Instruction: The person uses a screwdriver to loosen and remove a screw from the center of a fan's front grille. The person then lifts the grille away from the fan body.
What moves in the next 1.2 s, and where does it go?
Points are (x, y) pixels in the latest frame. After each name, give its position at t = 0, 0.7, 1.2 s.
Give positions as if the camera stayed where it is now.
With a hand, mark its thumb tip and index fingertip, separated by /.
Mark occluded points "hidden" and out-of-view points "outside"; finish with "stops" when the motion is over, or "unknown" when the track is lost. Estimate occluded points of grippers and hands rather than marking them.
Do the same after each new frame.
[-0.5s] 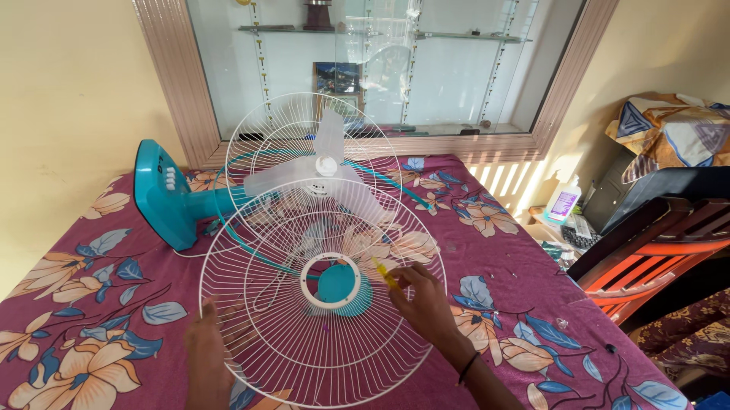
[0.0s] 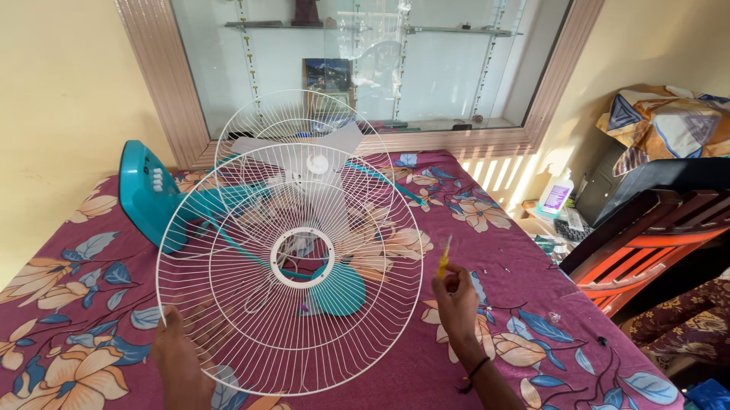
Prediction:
white wire front fan grille: (299, 259) (335, 258) (361, 268)
yellow screwdriver: (443, 264) (446, 303) (443, 298)
left hand: (166, 305)/(179, 300) (221, 295)/(233, 288) (235, 294)/(260, 282)
right hand: (434, 276)/(444, 266) (455, 294)/(458, 294) (465, 294)/(460, 289)

